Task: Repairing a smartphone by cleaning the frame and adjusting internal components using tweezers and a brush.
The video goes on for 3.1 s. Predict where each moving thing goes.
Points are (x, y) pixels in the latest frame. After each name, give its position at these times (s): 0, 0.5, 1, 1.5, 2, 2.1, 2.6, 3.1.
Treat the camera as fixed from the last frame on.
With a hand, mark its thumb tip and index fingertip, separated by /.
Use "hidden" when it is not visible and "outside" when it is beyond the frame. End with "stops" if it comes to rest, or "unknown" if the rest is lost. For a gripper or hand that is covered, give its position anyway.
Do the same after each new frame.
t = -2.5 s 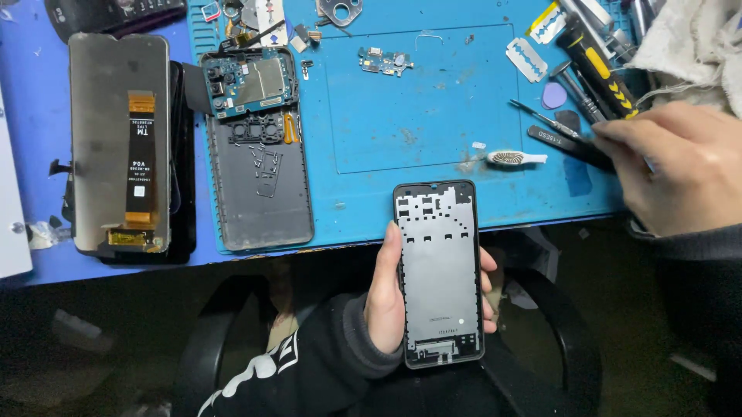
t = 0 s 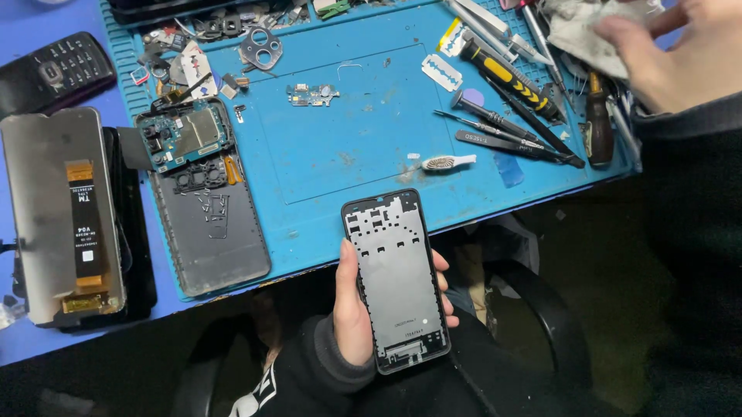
black and silver smartphone frame: (395, 281) (392, 282) (390, 283) (396, 283) (407, 294) (407, 285) (408, 299) (411, 307)
thin metal scraper tool: (623, 130) (623, 130) (623, 130) (592, 92) (562, 56) (555, 47) (539, 237) (456, 284)
left hand: (337, 240)/(435, 261) (332, 240)/(431, 259) (332, 241)/(430, 260) (336, 244)/(433, 260) (347, 251)/(439, 272) (351, 250)/(435, 260) (340, 271)/(439, 280) (345, 294)/(443, 268)

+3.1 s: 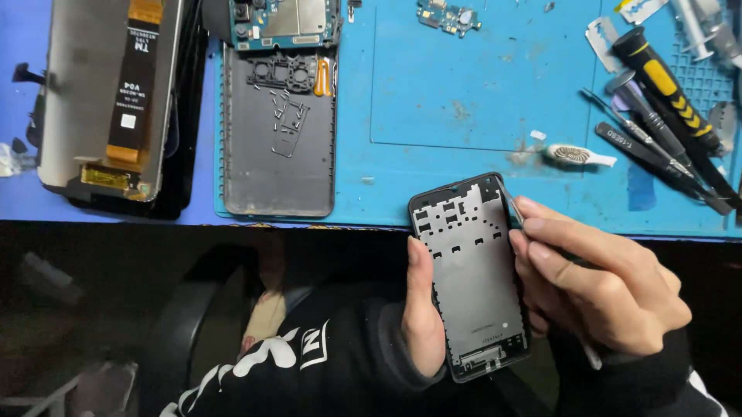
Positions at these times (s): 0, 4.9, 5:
black and silver smartphone frame: (468, 278) (454, 265) (449, 263)
thin metal scraper tool: (550, 273) (548, 237) (548, 238)
left hand: (400, 237)/(519, 249) (387, 203)/(483, 268) (391, 207)/(485, 274)
right hand: (525, 247)/(544, 245) (551, 238)/(520, 214) (558, 240)/(520, 213)

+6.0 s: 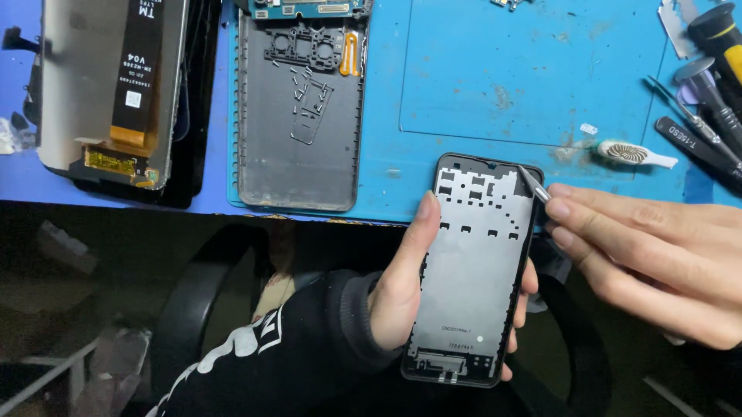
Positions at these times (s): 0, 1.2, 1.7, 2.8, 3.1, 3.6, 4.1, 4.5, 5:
black and silver smartphone frame: (473, 271) (464, 227) (473, 225) (489, 261) (487, 261) (488, 263) (486, 264) (490, 262) (489, 259)
thin metal scraper tool: (603, 257) (572, 240) (606, 220) (619, 251) (608, 246) (593, 246) (585, 253) (613, 275) (643, 269)
left hand: (419, 190)/(510, 293) (415, 180)/(500, 179) (420, 180)/(500, 171) (420, 199)/(533, 263) (422, 200)/(529, 269) (423, 200)/(529, 270) (419, 205)/(531, 261) (425, 213)/(534, 262) (426, 212)/(539, 249)
right hand: (610, 244)/(570, 226) (559, 239)/(564, 220) (597, 230)/(613, 194) (575, 226)/(587, 205) (574, 229)/(586, 205) (564, 234)/(569, 208) (574, 258)/(560, 215) (586, 240)/(589, 219) (589, 231)/(609, 211)

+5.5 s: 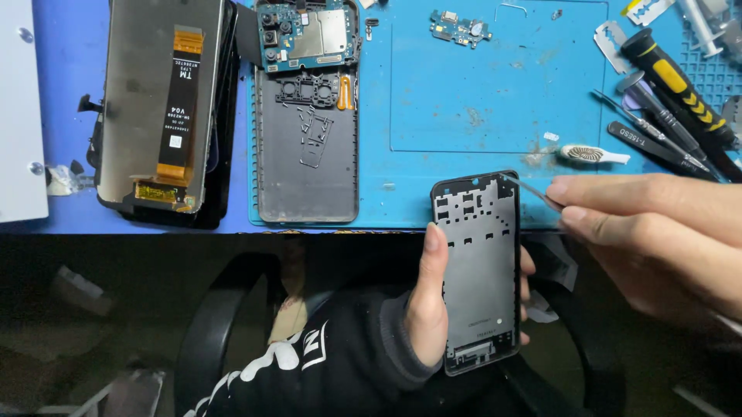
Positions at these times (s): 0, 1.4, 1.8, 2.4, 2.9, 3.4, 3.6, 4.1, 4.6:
black and silver smartphone frame: (478, 273) (478, 267) (478, 263) (479, 260) stops
thin metal scraper tool: (614, 239) (643, 229) (629, 234) (601, 244) (555, 264) (550, 270) (546, 255) (561, 288) (550, 278)
left hand: (418, 225)/(524, 266) (425, 228)/(520, 263) (429, 239)/(518, 252) (421, 240)/(522, 242) (418, 236)/(518, 219) (411, 232)/(512, 216) (413, 231)/(509, 214) (414, 236)/(515, 225) (421, 236)/(519, 224)
right hand: (578, 232)/(572, 213) (593, 209)/(612, 199) (588, 215)/(611, 206) (563, 220)/(591, 210) (532, 233)/(544, 222) (546, 257)/(540, 233) (537, 251)/(532, 226) (541, 261)/(552, 244) (533, 259)/(542, 240)

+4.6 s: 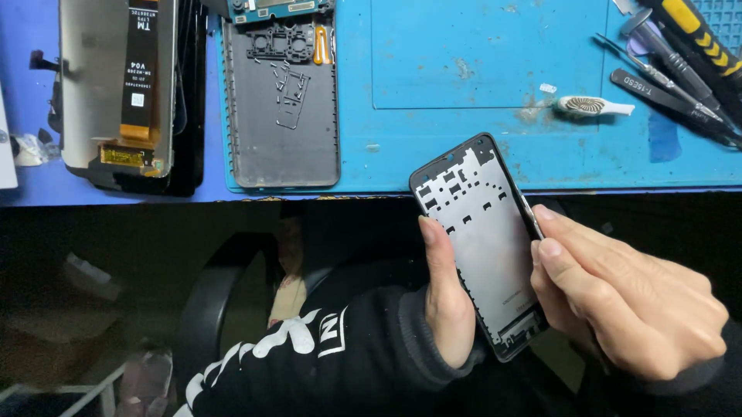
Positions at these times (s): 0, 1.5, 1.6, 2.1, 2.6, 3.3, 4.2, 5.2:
black and silver smartphone frame: (483, 247) (460, 257) (462, 257) (462, 255) (461, 255) (449, 254) stops
thin metal scraper tool: (556, 269) (589, 219) (594, 228) (597, 221) (600, 224) (609, 219) (605, 221) (608, 236)
left hand: (420, 224)/(525, 211) (395, 195)/(509, 262) (395, 195)/(510, 260) (400, 189)/(509, 265) (399, 188)/(506, 267) (404, 184)/(498, 261) (404, 184)/(498, 248) (399, 186)/(494, 253)
right hand: (538, 248)/(548, 228) (603, 239)/(568, 199) (596, 240)/(566, 200) (597, 241)/(568, 209) (603, 242)/(567, 208) (604, 234)/(591, 212) (602, 231)/(576, 210) (600, 231)/(579, 215)

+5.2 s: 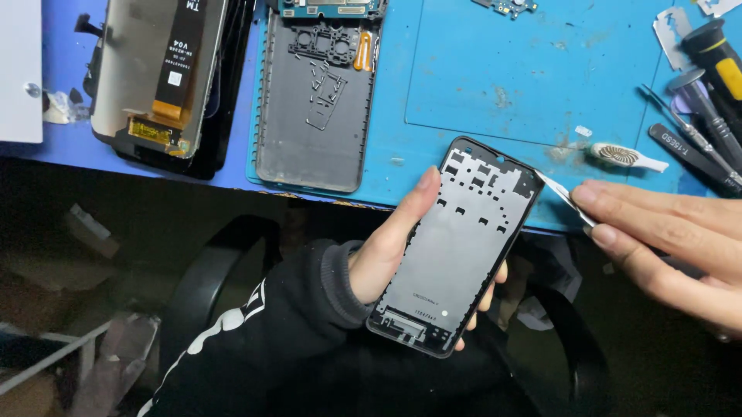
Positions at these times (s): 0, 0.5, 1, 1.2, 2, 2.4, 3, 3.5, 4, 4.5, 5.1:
thin metal scraper tool: (626, 253) (582, 231) (575, 226) (575, 229) (570, 223) (562, 219) (560, 220) (578, 224) (571, 229) (573, 233) (694, 177)
left hand: (422, 170)/(507, 253) (424, 170)/(499, 268) (430, 173)/(504, 257) (430, 172)/(504, 255) (432, 172)/(503, 271) (431, 174)/(503, 270) (428, 176)/(501, 269) (431, 176)/(502, 273) (432, 178)/(501, 276) (437, 179)/(500, 277) (439, 180)/(508, 269)
right hand: (618, 248)/(600, 227) (604, 254)/(559, 207) (578, 237)/(546, 197) (579, 238)/(546, 190) (573, 232)/(536, 195) (567, 227)/(531, 191) (549, 219)/(529, 195) (565, 231)/(523, 178) (564, 235)/(523, 198) (556, 239)/(521, 197) (661, 183)/(664, 161)

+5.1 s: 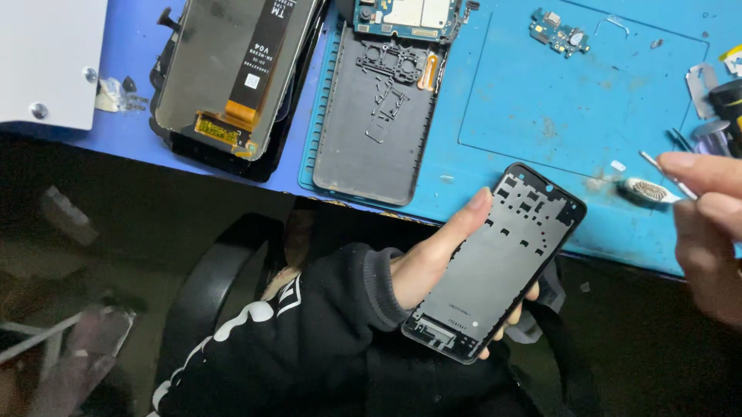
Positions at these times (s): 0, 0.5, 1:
black and silver smartphone frame: (494, 264) (498, 268) (514, 271)
thin metal scraper tool: (710, 208) (736, 252) (687, 223)
left hand: (476, 192)/(535, 283) (466, 190)/(545, 281) (473, 189)/(564, 283)
right hand: (677, 211)/(684, 191) (701, 289)/(687, 267) (715, 207)/(716, 174)

